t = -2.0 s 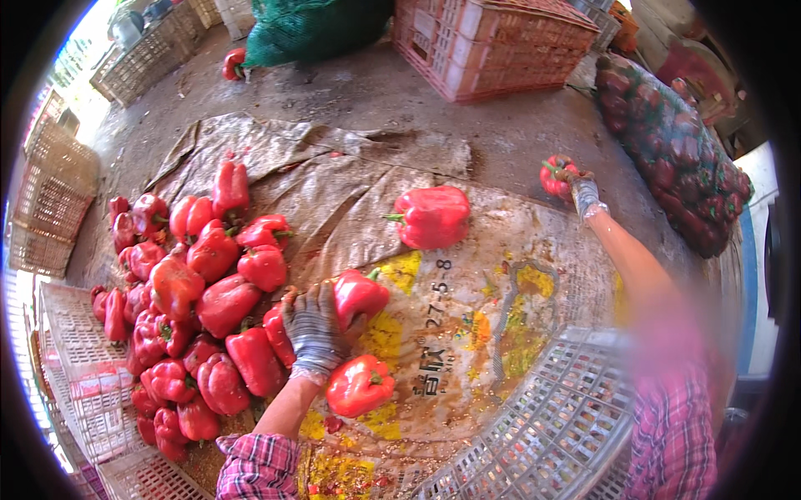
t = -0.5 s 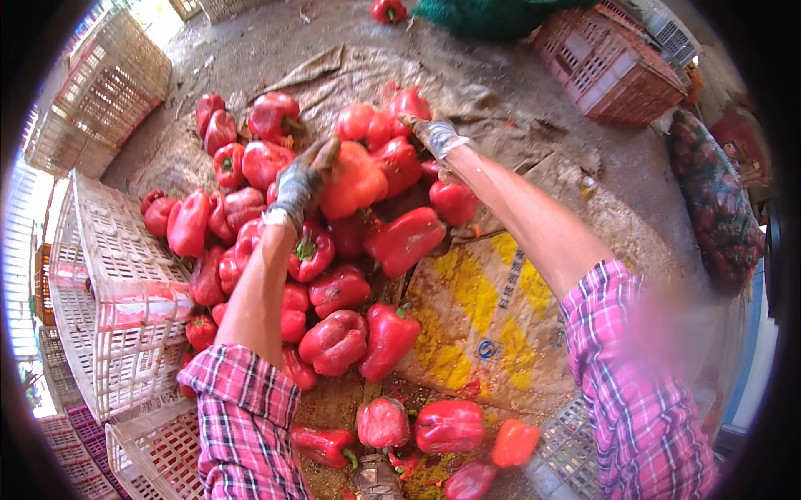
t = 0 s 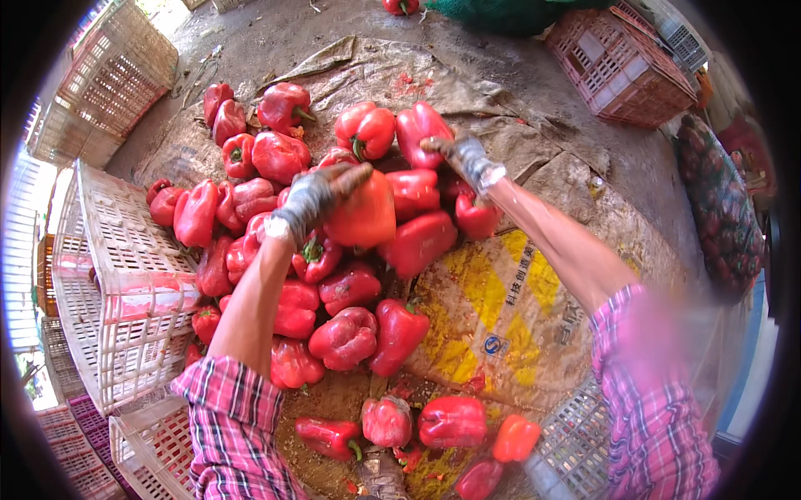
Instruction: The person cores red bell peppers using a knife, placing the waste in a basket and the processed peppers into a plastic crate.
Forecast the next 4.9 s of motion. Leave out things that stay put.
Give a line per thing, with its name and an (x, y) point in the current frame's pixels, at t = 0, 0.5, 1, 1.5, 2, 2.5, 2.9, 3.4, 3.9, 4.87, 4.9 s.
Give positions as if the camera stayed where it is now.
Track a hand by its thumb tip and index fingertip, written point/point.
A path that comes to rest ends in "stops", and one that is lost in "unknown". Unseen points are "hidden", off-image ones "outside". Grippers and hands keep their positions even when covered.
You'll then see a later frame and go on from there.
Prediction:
orange-red bell pepper: (363, 210) (379, 403) (369, 459) stops
large red bell pepper: (280, 156) (280, 156) (280, 156) (280, 156) (280, 156) (280, 156) (280, 156) (272, 164) (302, 201) (669, 472) (671, 472)
long red bell pepper: (423, 134) (383, 341) (353, 430) (353, 430) (353, 430) (353, 430) (353, 430) (353, 430) (353, 430) hidden hidden
glossy bright red bell pepper: (365, 130) (365, 130) (336, 131) (310, 217) (356, 370) stops
wrinkled dull red bell pepper: (254, 200) (254, 200) (254, 200) (254, 200) (254, 200) (268, 207) (315, 292) (350, 276) (351, 272) hidden hidden
round red bell pepper: (338, 162) (338, 162) (338, 162) (350, 263) (419, 313) stops
left hand: (365, 173)/(357, 175) (389, 397)/(379, 372) (354, 378)/(343, 372) (355, 380)/(344, 376) (258, 258)/(234, 224) (274, 226)/(259, 202) (319, 317)/(302, 289) (354, 307)/(337, 268) (344, 297)/(333, 269) (660, 461)/(654, 445) (666, 459)/(660, 446)
right hand: (420, 144)/(436, 133) (386, 349)/(383, 307) (327, 151)/(339, 104) (320, 241)/(301, 192) (298, 286)/(306, 258) (290, 181)/(302, 166) (303, 189)/(309, 172) (283, 176)/(295, 144) (323, 186)/(318, 194) (667, 438)/(661, 425) (672, 434)/(665, 426)

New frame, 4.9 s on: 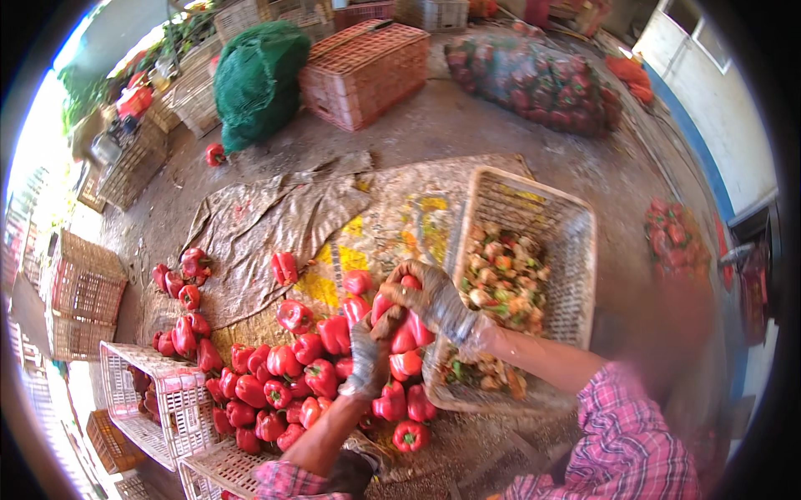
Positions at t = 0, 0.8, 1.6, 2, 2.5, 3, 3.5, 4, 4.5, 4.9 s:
large red bell pepper: (393, 309) (470, 403) (514, 429) (509, 413) (481, 424) (479, 417) (482, 422) (501, 438) (480, 430) (503, 429)
left hand: (399, 304)/(402, 300) (509, 409)/(498, 398) (509, 445)/(497, 414) (483, 434)/(493, 428) (467, 431)/(461, 413) (466, 428)/(455, 408) (466, 435)/(459, 413) (474, 428)/(472, 415) (439, 412)/(438, 403) (471, 419)/(472, 407)
right hand: (387, 287)/(395, 286) (532, 315)/(513, 328) (498, 381)/(478, 372) (502, 355)/(489, 371) (491, 423)/(495, 406) (511, 387)/(504, 368) (513, 373)/(498, 340) (473, 418)/(475, 411) (462, 430)/(468, 421) (487, 429)/(474, 426)

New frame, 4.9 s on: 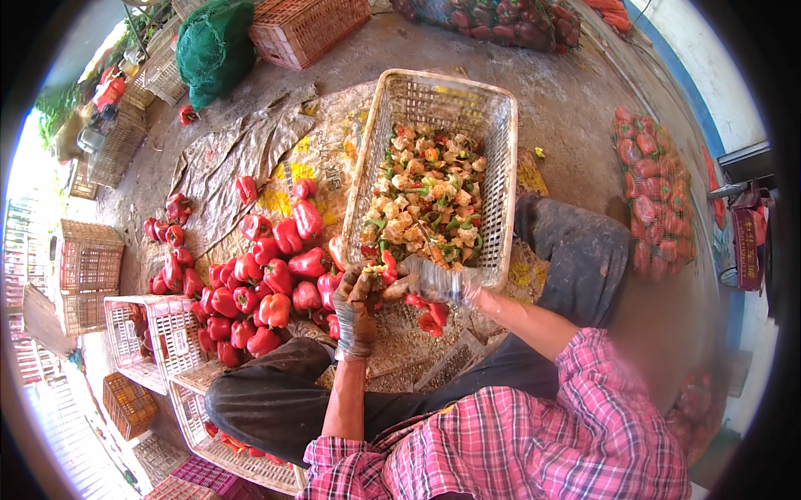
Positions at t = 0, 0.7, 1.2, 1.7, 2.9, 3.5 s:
orange-red bell pepper: (275, 311) (275, 311) (275, 311) (273, 309) (332, 267) (386, 256)
large red bell pepper: (398, 285) (393, 285) (179, 455) hidden hidden hidden
left hand: (367, 275)/(371, 266) (366, 269)/(408, 262) (175, 488)/(175, 480) (285, 320)/(257, 300) (362, 281)/(315, 263) (366, 260)/(358, 248)
right hand: (394, 294)/(386, 295) (373, 269)/(369, 263) (206, 418)/(212, 410) (443, 248)/(455, 249) (397, 285)/(380, 267) (413, 280)/(409, 243)

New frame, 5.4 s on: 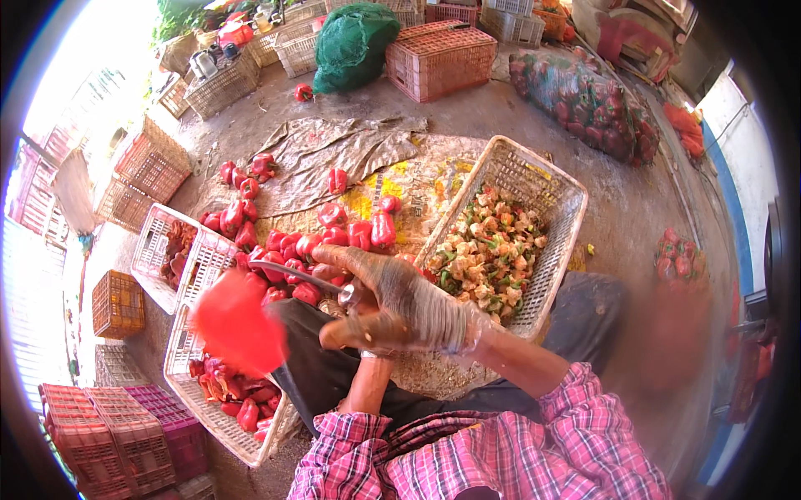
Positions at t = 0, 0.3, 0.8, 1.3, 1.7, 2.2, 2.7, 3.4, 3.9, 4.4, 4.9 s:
curved knife with wooden handle: (323, 285) (383, 278) (438, 271) (448, 223) hidden hidden hidden hidden hidden (491, 285) (486, 270)
orange-red bell pepper: hidden (407, 294) (415, 298) (404, 293) (409, 291) (418, 303) (428, 302) (429, 306) (441, 308) (454, 318) (404, 306)
left hand: (379, 275)/(371, 264) (370, 279)/(405, 266) (408, 285)/(404, 269) (380, 285)/(387, 268) (419, 294)/(399, 264) (408, 293)/(409, 284) (441, 303)/(436, 279) (411, 292)/(422, 293) (429, 298)/(444, 294) (437, 310)/(448, 300) (393, 307)/(402, 290)
right hand: (348, 324)/(341, 246) (415, 298)/(409, 270) (424, 284)/(425, 278) (437, 261)/(424, 256) (415, 310)/(419, 283) (416, 318)/(424, 293) (429, 319)/(437, 293) (432, 319)/(441, 303) (446, 326)/(452, 297) (474, 287)/(466, 287) (480, 266)/(473, 265)

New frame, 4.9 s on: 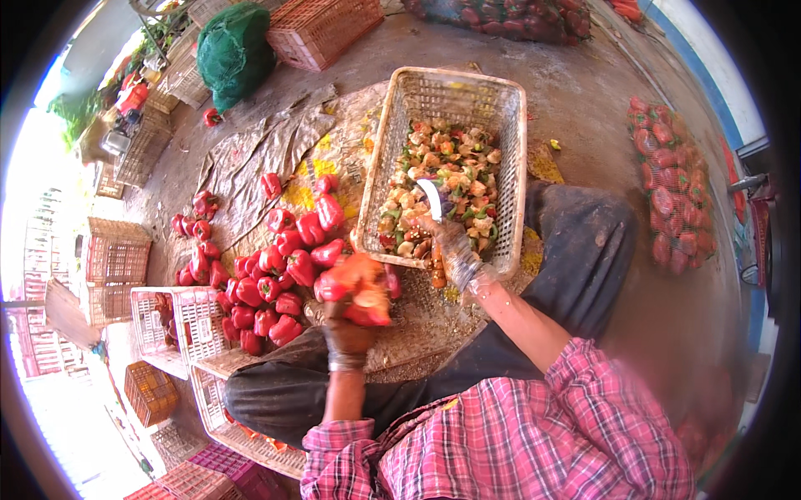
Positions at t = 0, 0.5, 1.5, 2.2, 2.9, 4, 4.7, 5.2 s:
curved knife with wooden handle: (436, 216) (429, 222) (367, 285) (384, 276) (407, 263) (398, 274) (387, 299) (438, 205)
red bell pepper: (366, 310) (366, 310) (346, 285) (344, 283) (410, 318) (396, 282) (396, 272) (363, 282)
left hand: (344, 298)/(349, 276) (257, 342)/(244, 334) (347, 292)/(323, 279) (336, 290)/(318, 280) (389, 323)/(394, 294) (390, 298)/(370, 270) (364, 291)/(388, 278) (377, 307)/(374, 295)
right hand: (426, 216)/(421, 215) (412, 226)/(409, 231) (389, 295)/(382, 292) (398, 295)/(401, 282) (416, 304)/(397, 280) (414, 291)/(399, 295) (384, 307)/(379, 280) (408, 219)/(415, 202)

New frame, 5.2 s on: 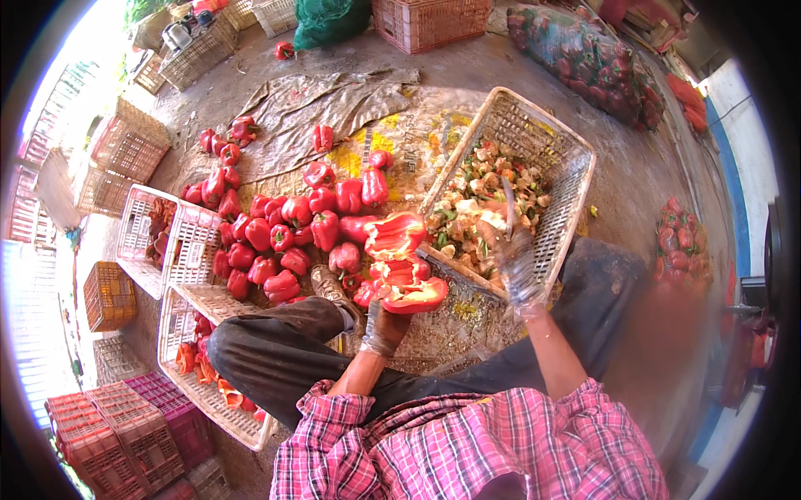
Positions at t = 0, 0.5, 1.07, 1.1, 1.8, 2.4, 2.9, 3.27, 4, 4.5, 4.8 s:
curved knife with wooden handle: (509, 222) (480, 243) (476, 235) (476, 234) (471, 226) (401, 260) (398, 268) (415, 260) (461, 237) (446, 255) (444, 247)
red bell pepper: (403, 266) (435, 286) (141, 334) (134, 354) hidden hidden hidden hidden hidden hidden hidden
red bell pepper: (367, 294) (367, 294) (367, 294) (367, 294) (367, 294) (366, 283) (369, 258) (382, 264) (431, 298) (428, 275) (425, 284)
left hand: (411, 296)/(411, 283) (438, 320)/(442, 312) (161, 360)/(147, 346) (153, 366)/(138, 354) (321, 262)/(325, 270) (369, 278)/(352, 280) (373, 264)/(349, 247) (387, 270)/(370, 254) (412, 312)/(422, 270) (428, 300)/(417, 263) (433, 296)/(426, 265)
right hand: (479, 224)/(488, 211) (462, 271)/(453, 249) (429, 243)/(422, 246) (428, 244)/(422, 247) (450, 233)/(448, 238) (403, 274)/(400, 264) (398, 286)/(402, 271) (410, 280)/(415, 244) (464, 271)/(435, 251) (424, 280)/(420, 271) (420, 275)/(423, 240)

